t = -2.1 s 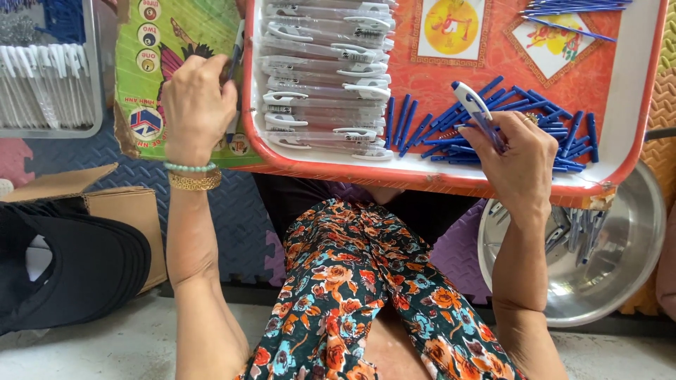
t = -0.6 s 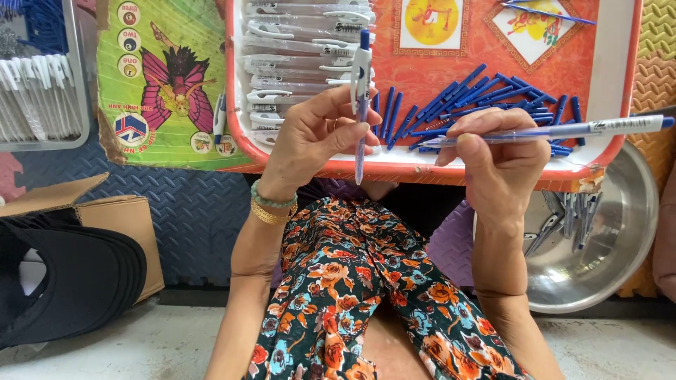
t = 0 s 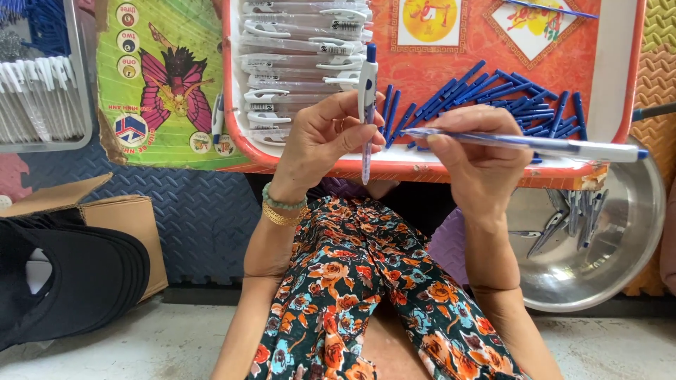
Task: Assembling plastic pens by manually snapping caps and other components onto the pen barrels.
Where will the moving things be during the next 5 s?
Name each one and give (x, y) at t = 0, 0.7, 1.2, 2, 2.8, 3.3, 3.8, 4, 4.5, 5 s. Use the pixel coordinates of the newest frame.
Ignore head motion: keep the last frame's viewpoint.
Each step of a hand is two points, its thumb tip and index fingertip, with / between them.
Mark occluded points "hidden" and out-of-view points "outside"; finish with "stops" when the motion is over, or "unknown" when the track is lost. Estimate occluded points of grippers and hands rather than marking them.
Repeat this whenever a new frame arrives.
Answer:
blue and white retractable pen: (525, 142) (543, 379) (514, 179) (501, 178) (501, 183) (488, 188) (535, 211) (559, 133) (519, 149) (489, 157)
clear pen barrel with white clip: (368, 114) (374, 125) (384, 128) (390, 134) (393, 136) (398, 138) (396, 142) (398, 147) (393, 138) (399, 135)
blue plastic pen plunger: (371, 53) (375, 67) (388, 76) (399, 80) (401, 84) (415, 83) (430, 90) (451, 117) (450, 131) (457, 128)
thin blue ink refill: (368, 122) (374, 130) (384, 133) (388, 146) (392, 149) (396, 146) (392, 148) hidden hidden hidden
left hand: (374, 129)/(379, 98) (378, 142)/(387, 110) (387, 148)/(396, 116) (398, 150)/(404, 111) (401, 151)/(404, 110) (407, 150)/(411, 113) (403, 155)/(413, 115) (402, 159)/(424, 123) (404, 147)/(421, 123) (407, 143)/(427, 120)
right hand: (430, 132)/(450, 124) (485, 356)/(496, 364) (422, 148)/(431, 148) (407, 140)/(424, 136) (407, 140)/(425, 140) (411, 143)/(424, 146) (462, 150)/(451, 164) (488, 106)/(471, 97) (448, 122)/(440, 119) (468, 114)/(454, 124)

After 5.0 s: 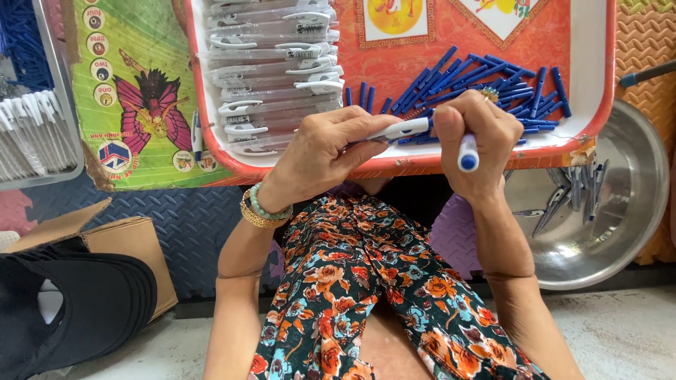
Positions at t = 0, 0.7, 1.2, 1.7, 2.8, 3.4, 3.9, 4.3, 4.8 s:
blue and white retractable pen: (468, 148) (460, 158) (463, 155) (476, 148) (487, 150) (494, 144) (494, 141) (505, 139) (506, 156)
left hand: (384, 143)/(401, 118) (379, 147)/(401, 122) (378, 141)/(398, 118) (379, 142)/(391, 124) (385, 139)/(395, 123) (382, 137)/(392, 124) stops
right hand: (441, 107)/(431, 118) (419, 120)/(418, 115) (428, 117)/(424, 122) (440, 116)/(436, 115) (436, 121)/(435, 113) (443, 118)/(435, 112) (436, 125)/(439, 107) (446, 122)/(443, 101) (443, 123)/(434, 121)

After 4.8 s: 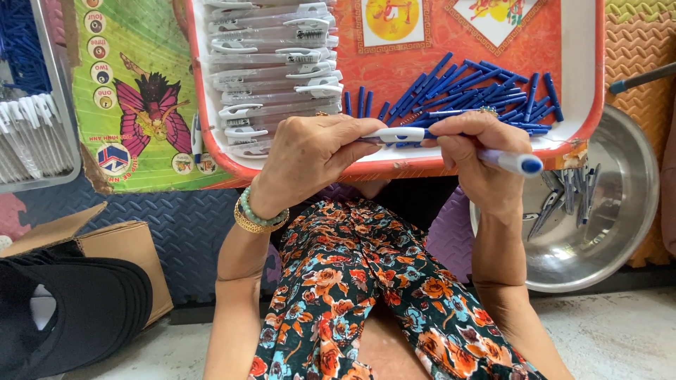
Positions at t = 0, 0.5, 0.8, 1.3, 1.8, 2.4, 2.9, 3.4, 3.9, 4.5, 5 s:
blue and white retractable pen: (501, 159) (503, 178) (503, 183) (508, 165) (501, 150) (498, 152) (481, 165) (470, 170) (487, 181) (466, 179) (485, 176)
right hand: (439, 128)/(430, 125) (443, 140)/(439, 137) (454, 138)/(449, 132) (453, 136)/(451, 124) (456, 133)/(448, 124) (448, 129)/(447, 124) (444, 131)/(441, 128) (440, 130)/(441, 130) (452, 138)/(451, 131) (449, 143)/(450, 135) (437, 144)/(445, 130)

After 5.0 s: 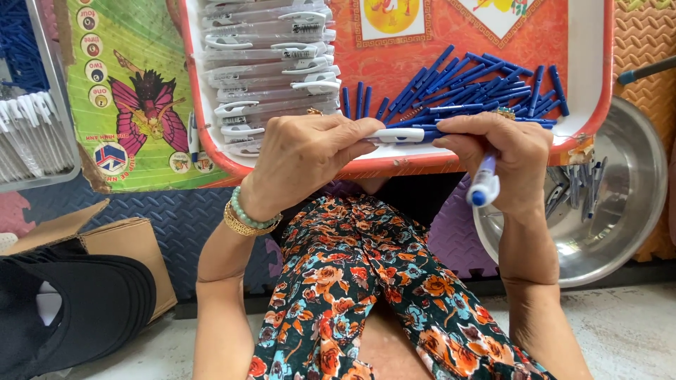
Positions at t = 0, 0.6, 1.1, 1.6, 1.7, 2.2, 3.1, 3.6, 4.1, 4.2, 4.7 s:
blue and white retractable pen: (486, 174) (514, 169) (536, 23) (451, 58) (449, 87) (457, 71) (488, 53) (491, 56) (491, 67) (499, 67) (519, 72)
clear pen barrel with white clip: (368, 136) (355, 137) (349, 125) (334, 117) (338, 118) (374, 107) (348, 96) (335, 99) (316, 110) (323, 103) (343, 109)
blue plastic pen plunger: (435, 135) (442, 132) (486, 26) hidden hidden hidden hidden hidden hidden hidden hidden
thin blue ink refill: hidden hidden hidden hidden hidden hidden (419, 89) (385, 94) (372, 103) (376, 101) (385, 105)
left hand: (375, 141)/(380, 125) (360, 143)/(368, 124) (354, 135)/(360, 110) (339, 129)/(343, 99) (343, 129)/(346, 99) (357, 88)/(356, 107) (327, 78)/(345, 79) (330, 102)/(320, 87) (307, 110)/(300, 102) (309, 105)/(306, 98) (333, 118)/(331, 100)
right hand: (437, 142)/(445, 128) (469, 124)/(471, 124) (509, 31)/(514, 30) (446, 86)/(448, 78) (441, 106)/(444, 94) (415, 89)/(385, 96) (433, 78)/(421, 99) (435, 80)/(424, 102) (434, 88)/(424, 108) (437, 89)/(426, 108) (447, 96)/(438, 98)

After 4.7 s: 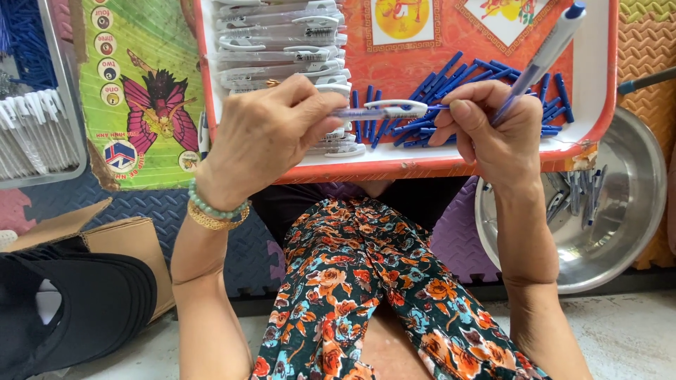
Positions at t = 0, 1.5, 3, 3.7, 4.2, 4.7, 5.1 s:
blue and white retractable pen: (526, 79) (601, 98) hidden (407, 61) (435, 54) (490, 16) (494, 24)
clear pen barrel with white clip: (354, 112) (347, 121) (336, 97) hidden hidden (250, 36) hidden
thin blue ink refill: (396, 109) (456, 117) hidden (529, 10) stops
left hand: (343, 120)/(342, 103) (368, 130)/(387, 107) (353, 105)/(350, 103) (365, 94)/(384, 79) (337, 101)/(374, 77) (315, 42)/(317, 25) (305, 16)/outside
right hand: (455, 102)/(446, 103) (519, 103)/(504, 114) outside (377, 100)/(370, 93) (405, 91)/(399, 92) (461, 15)/(455, 18) outside

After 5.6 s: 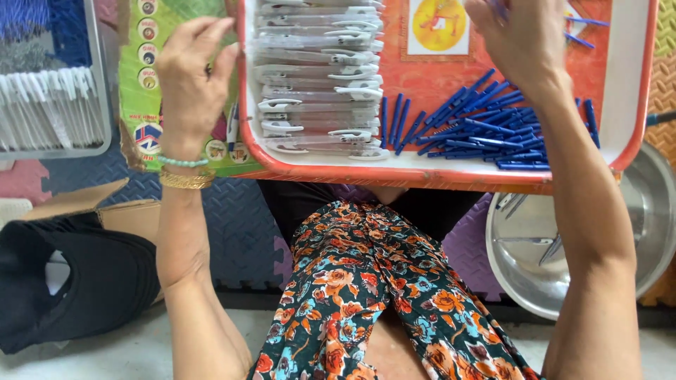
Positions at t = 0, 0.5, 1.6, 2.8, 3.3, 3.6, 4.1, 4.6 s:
blue and white retractable pen: (534, 59) (538, 69) (414, 140) (551, 136) (538, 128) (528, 140) (527, 141) (525, 150)
blue and white retractable pen: (232, 123) (224, 83) (338, 129) (379, 128) (389, 137) (392, 143) (410, 147) (424, 151)
left hand: (238, 47)/(232, 22) (222, 104)/(219, 78) (333, 130)/(297, 86) (382, 143)/(393, 96) (389, 149)/(405, 116) (393, 155)/(404, 123) (400, 162)/(407, 121) (404, 161)/(414, 126)

